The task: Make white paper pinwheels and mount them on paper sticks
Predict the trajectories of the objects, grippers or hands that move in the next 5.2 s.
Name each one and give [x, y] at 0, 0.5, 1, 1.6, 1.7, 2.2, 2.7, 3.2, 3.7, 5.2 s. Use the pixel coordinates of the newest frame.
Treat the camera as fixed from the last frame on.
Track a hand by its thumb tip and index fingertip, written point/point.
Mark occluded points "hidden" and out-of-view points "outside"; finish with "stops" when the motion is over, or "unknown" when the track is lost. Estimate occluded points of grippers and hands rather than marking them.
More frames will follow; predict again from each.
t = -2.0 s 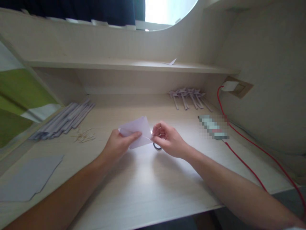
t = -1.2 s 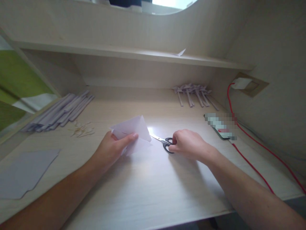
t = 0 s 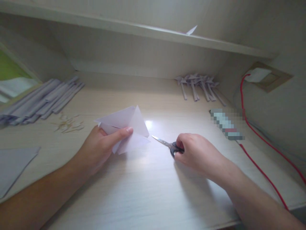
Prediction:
white paper square with diagonal cuts: [127, 128] [127, 129] [130, 132] [129, 131] [128, 131] [121, 124] [116, 122] [116, 123] [116, 123] [131, 138]
black-handled scissors: [170, 146] [172, 145] [174, 145] [178, 144] [178, 143] [171, 138] [160, 150] [160, 150] [162, 151] hidden
left hand: [135, 129]/[134, 126] [134, 131]/[134, 128] [138, 133]/[134, 132] [136, 133]/[134, 131] [135, 133]/[133, 130] [133, 128]/[129, 123] [127, 125]/[125, 119] [127, 125]/[125, 118] [128, 125]/[125, 118] [135, 147]/[136, 143]
right hand: [183, 152]/[181, 153] [185, 153]/[188, 157] [185, 154]/[189, 156] [187, 154]/[190, 158] [187, 154]/[188, 156] [163, 150]/[173, 146] [156, 166]/[167, 159] [156, 164]/[169, 159] [157, 165]/[173, 159] [144, 139]/[147, 127]

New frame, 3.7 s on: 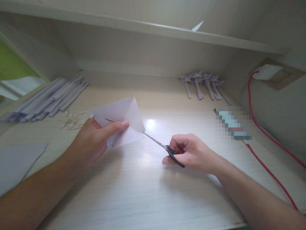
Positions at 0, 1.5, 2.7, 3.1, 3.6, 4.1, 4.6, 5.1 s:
white paper square with diagonal cuts: [121, 120] [135, 135] [4, 75] [21, 80] [27, 82] [19, 80] [21, 81] [16, 80]
black-handled scissors: [166, 149] hidden [175, 133] stops
left hand: [132, 122]/[130, 115] [139, 145]/[140, 141] [17, 78]/[12, 78] [29, 83]/[26, 82] [31, 84]/[28, 84] [26, 83]/[25, 83] [26, 83]/[26, 83] [23, 83]/[23, 82]
right hand: [161, 163]/[177, 158] [149, 136]/[152, 124] [74, 126]/[78, 121] [73, 129]/[76, 122] [84, 116]/[84, 115] [62, 121]/[69, 115] [63, 116]/[70, 111] [60, 118]/[67, 112]

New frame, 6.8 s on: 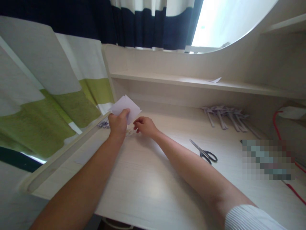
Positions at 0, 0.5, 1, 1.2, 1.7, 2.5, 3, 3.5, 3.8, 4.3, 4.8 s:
white paper square with diagonal cuts: [126, 107] [123, 107] [124, 108] [130, 113] [128, 113] [213, 94] [214, 104] [212, 106] [212, 106] [218, 108] [217, 113]
toothpick with white paper tip: hidden hidden hidden hidden hidden [274, 87] [259, 82] [242, 93] [241, 94] [235, 96] hidden
left hand: [128, 109]/[126, 108] [126, 108]/[124, 107] [127, 109]/[124, 108] [132, 115]/[130, 114] [132, 114]/[130, 113] [222, 98]/[211, 96] [222, 106]/[213, 111] [218, 106]/[211, 114] [217, 106]/[209, 114] [217, 94]/[211, 88] [215, 103]/[222, 101]
right hand: [131, 124]/[132, 124] [131, 124]/[132, 123] [130, 125]/[131, 124] [132, 126]/[133, 124] [141, 122]/[141, 122] [276, 88]/[282, 84] [263, 84]/[268, 80] [250, 92]/[247, 93] [241, 93]/[237, 93] [231, 97]/[228, 100] [225, 103]/[219, 105]

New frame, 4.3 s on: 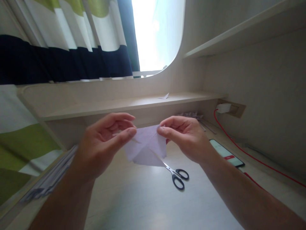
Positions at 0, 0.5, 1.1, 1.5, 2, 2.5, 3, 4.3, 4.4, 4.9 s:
white paper square with diagonal cuts: [147, 145] [147, 152] [145, 158] [145, 160] [147, 158] [148, 153] [148, 158] [147, 160] stops
toothpick with white paper tip: [159, 127] hidden hidden hidden hidden [149, 144] [150, 143] stops
left hand: [141, 132]/[137, 124] [145, 140]/[149, 137] [149, 141]/[150, 139] [149, 140]/[149, 141] [150, 142]/[150, 142] [147, 141]/[149, 142] [149, 142]/[148, 143] [150, 142]/[146, 138] [150, 142]/[144, 139] [149, 143]/[144, 140]
right hand: [155, 131]/[157, 132] [150, 140]/[151, 139] [149, 142]/[149, 142] [149, 147]/[147, 143] [153, 141]/[149, 143] [150, 143]/[149, 144] [152, 141]/[150, 139] [152, 146]/[153, 141] stops

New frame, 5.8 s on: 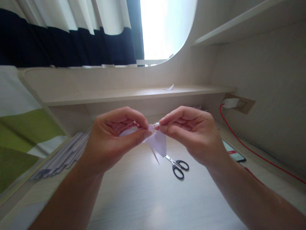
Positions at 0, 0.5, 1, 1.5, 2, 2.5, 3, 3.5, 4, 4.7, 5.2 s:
white paper square with diagonal cuts: [154, 141] [154, 142] [153, 148] [151, 152] [153, 148] [155, 149] [153, 147] [155, 146] [156, 146] [153, 149] [153, 152]
toothpick with white paper tip: [155, 125] [155, 126] [154, 128] [153, 129] [153, 130] [153, 132] [154, 129] [154, 127] stops
left hand: [158, 132]/[148, 127] [157, 132]/[148, 127] [156, 133]/[150, 128] [153, 133]/[151, 129] [152, 132]/[153, 128] [151, 134]/[153, 131] [150, 132]/[153, 129] [151, 129]/[152, 126] [152, 131]/[155, 128] stops
right hand: [158, 128]/[161, 124] [157, 129]/[159, 126] [155, 132]/[158, 127] [156, 132]/[156, 131] [158, 131]/[156, 131] [157, 132]/[154, 132] [158, 130]/[155, 130] [160, 127]/[155, 128] [159, 128]/[156, 127] [155, 127]/[155, 128] [156, 128]/[155, 130]

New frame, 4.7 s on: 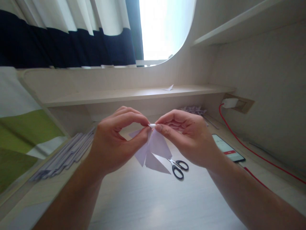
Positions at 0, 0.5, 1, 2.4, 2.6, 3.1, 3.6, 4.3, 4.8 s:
white paper square with diagonal cuts: [153, 150] [152, 152] [154, 151] [153, 130] [153, 132] [153, 129] [153, 131] [164, 149] [158, 150]
toothpick with white paper tip: [152, 126] [152, 127] [153, 124] [154, 120] [155, 119] [155, 119] [158, 115] [161, 116] [159, 121]
left hand: [148, 130]/[152, 128] [150, 131]/[153, 129] [151, 128]/[153, 125] [147, 122]/[149, 118] [149, 123]/[151, 119] [152, 123]/[153, 121] [145, 120]/[146, 119] [155, 131]/[156, 130] [153, 132]/[153, 133]
right hand: [154, 128]/[154, 128] [155, 129]/[154, 130] [154, 125]/[154, 126] [156, 121]/[157, 119] [157, 120]/[157, 120] [158, 119]/[157, 120] [160, 116]/[161, 117] [163, 114]/[164, 115] [161, 120]/[165, 120]

